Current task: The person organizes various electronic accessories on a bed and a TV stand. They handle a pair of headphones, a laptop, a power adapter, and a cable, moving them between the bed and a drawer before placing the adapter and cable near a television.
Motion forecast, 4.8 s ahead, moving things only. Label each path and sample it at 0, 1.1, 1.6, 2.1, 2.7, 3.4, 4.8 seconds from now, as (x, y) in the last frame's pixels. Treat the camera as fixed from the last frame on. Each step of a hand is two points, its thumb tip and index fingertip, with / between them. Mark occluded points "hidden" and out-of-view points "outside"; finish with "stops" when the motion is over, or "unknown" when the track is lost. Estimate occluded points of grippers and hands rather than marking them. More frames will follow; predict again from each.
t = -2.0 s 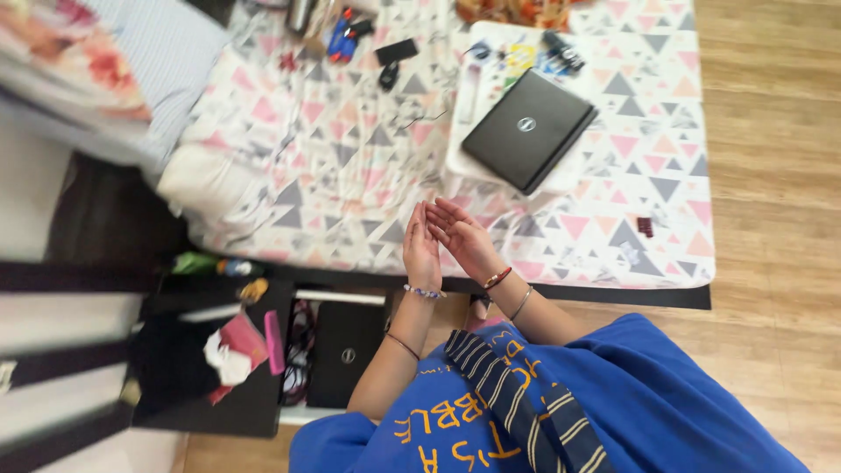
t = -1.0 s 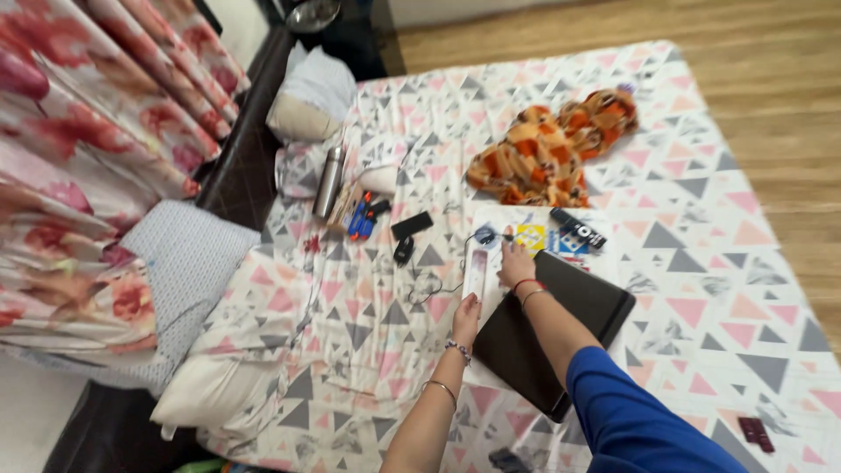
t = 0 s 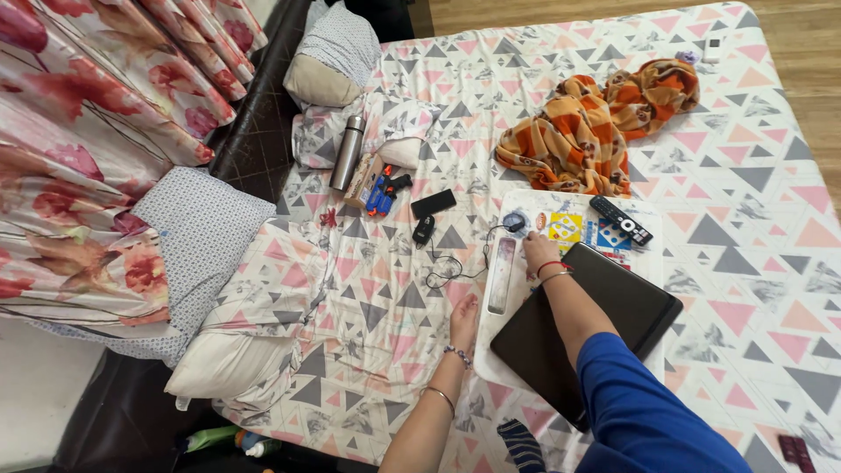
black wired mouse: (423, 230) (419, 244) (418, 254) (421, 268) (430, 275) (445, 323) (461, 398)
left hand: (475, 299)/(476, 288) (499, 265)/(511, 279) (587, 316)/(595, 339) outside outside outside outside
right hand: (529, 263)/(524, 246) (463, 470)/(448, 432) (524, 437)/(505, 400) outside outside outside outside

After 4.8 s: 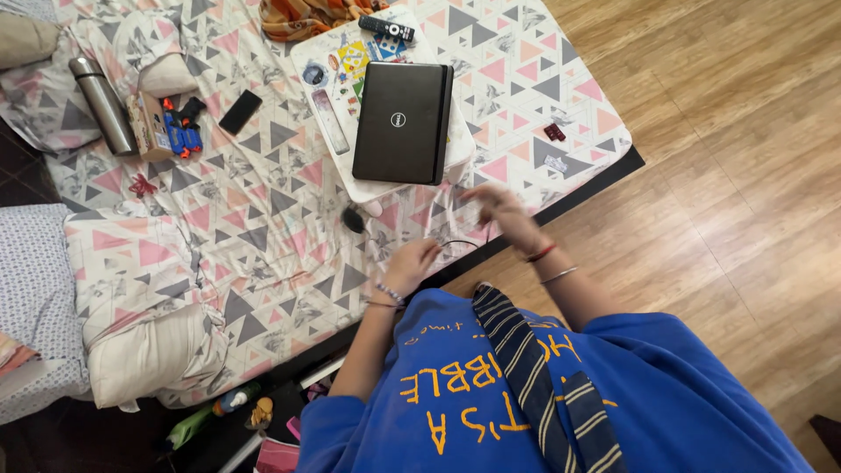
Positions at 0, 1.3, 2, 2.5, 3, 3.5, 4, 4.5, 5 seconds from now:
black wired mouse: (353, 219) (519, 274) (525, 262) (542, 263) (550, 253) (556, 202) (617, 186) (693, 236) (822, 319)
left hand: (437, 250)/(433, 251) (504, 248)/(498, 256) (534, 244)/(527, 252) (538, 250)/(536, 255) (548, 217)/(551, 221) (513, 176)/(523, 168) (588, 215)/(599, 203) (658, 265)/(657, 262) (809, 324)/(816, 308)
right hand: (477, 207)/(466, 200) (614, 252)/(606, 249) (561, 250)/(551, 263) (667, 235)/(654, 243) (567, 195)/(576, 175) (573, 212)/(574, 198) (636, 215)/(633, 196) (704, 255)/(708, 242) (809, 328)/(804, 308)

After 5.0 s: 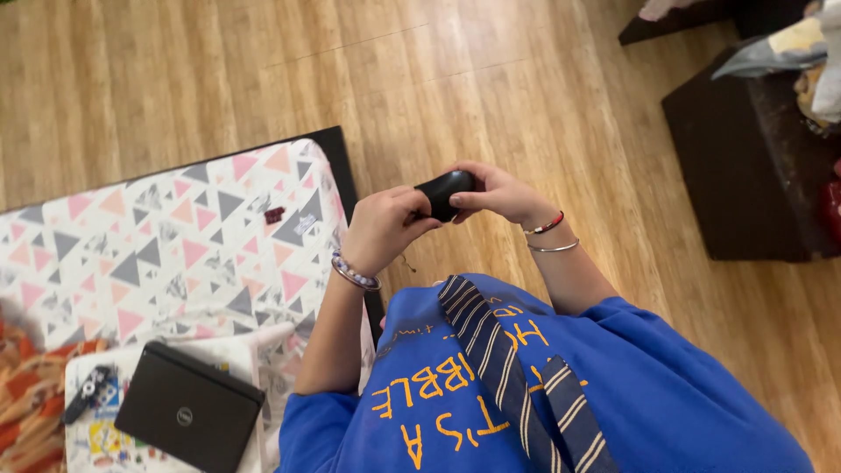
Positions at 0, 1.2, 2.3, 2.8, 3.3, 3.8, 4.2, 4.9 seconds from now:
black wired mouse: (444, 196) outside outside outside outside outside outside outside
left hand: (438, 225)/(424, 215) outside outside outside outside outside outside outside
right hand: (454, 201)/(441, 184) outside outside outside outside outside outside outside

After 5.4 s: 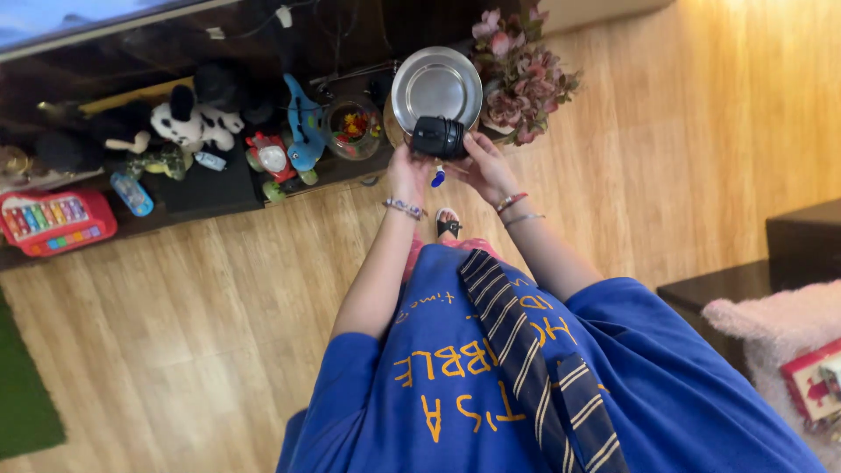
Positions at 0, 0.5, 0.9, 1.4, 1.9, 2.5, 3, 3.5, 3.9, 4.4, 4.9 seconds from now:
black wired mouse: (439, 138) (444, 104) (439, 106) (435, 98) stops
black power cable: hidden hidden hidden (351, 47) (343, 84) (288, 117) (339, 104) (344, 37) (304, 53) (301, 58) (219, 40)
left hand: (405, 139)/(415, 132) (426, 108)/(425, 104) (417, 106)/(403, 100) (361, 75)/(350, 63) (329, 155)/(321, 144) (320, 136)/(319, 128) (248, 98)/(208, 73) (271, 120)/(226, 83) (271, 130)/(238, 85) (251, 116)/(227, 87) (199, 88)/(175, 53)
right hand: (468, 138)/(465, 137) (459, 105)/(464, 98) (455, 99)/(468, 83) (355, 68)/(358, 49) (332, 118)/(334, 136) (300, 126)/(304, 104) (295, 121)/(304, 121) (286, 45)/(285, 51) (250, 57)/(238, 48) (210, 49)/(196, 48) (157, 45)/(155, 54)

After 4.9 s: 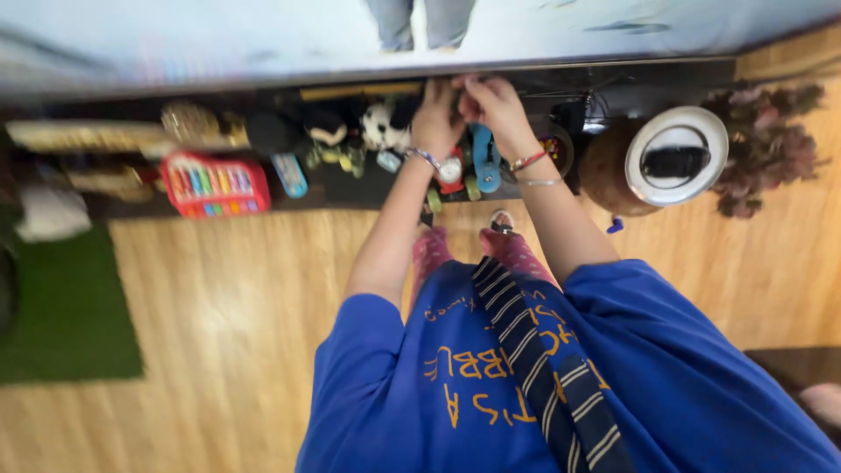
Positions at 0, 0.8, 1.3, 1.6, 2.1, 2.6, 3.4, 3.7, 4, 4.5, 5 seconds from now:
black power cable: (545, 92) (704, 109) (769, 89) (774, 57) (708, 28) (785, 39) outside outside (832, 9) (820, 9) outside
left hand: (461, 117)/(451, 78) (679, 132)/(668, 128) (778, 115)/(804, 89) (797, 115)/(804, 106) (672, 91)/(677, 99) (696, 70)/(699, 78) (629, 4)/(671, 0) (624, 4)/outside (612, 8)/outside (609, 8)/outside (736, 130)/(753, 120)
right hand: (470, 81)/(455, 86) (774, 107)/(789, 83) (802, 126)/(778, 119) (763, 111)/(767, 91) (760, 37)/(768, 22) (805, 44)/(820, 28) outside outside (782, 1)/outside outside (802, 3)/outside

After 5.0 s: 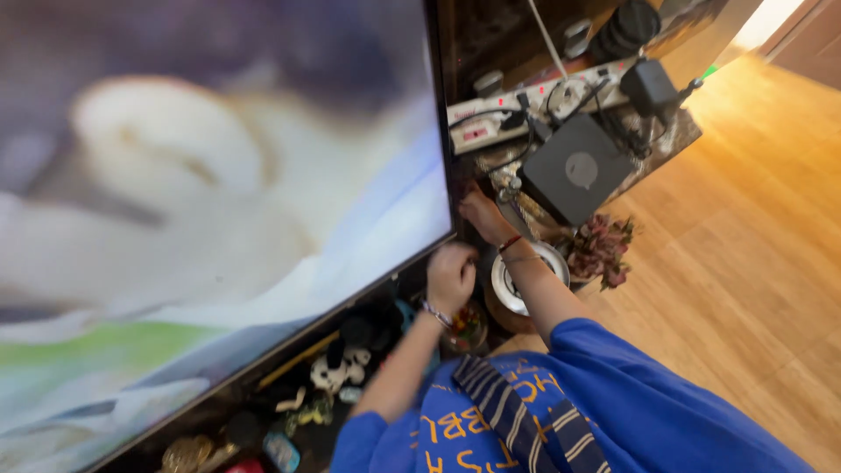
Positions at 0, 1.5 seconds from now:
black power cable: (486, 172) (478, 146)
left hand: (469, 265)/(472, 256) (470, 219)/(477, 199)
right hand: (463, 194)/(453, 179) (451, 179)/(441, 163)

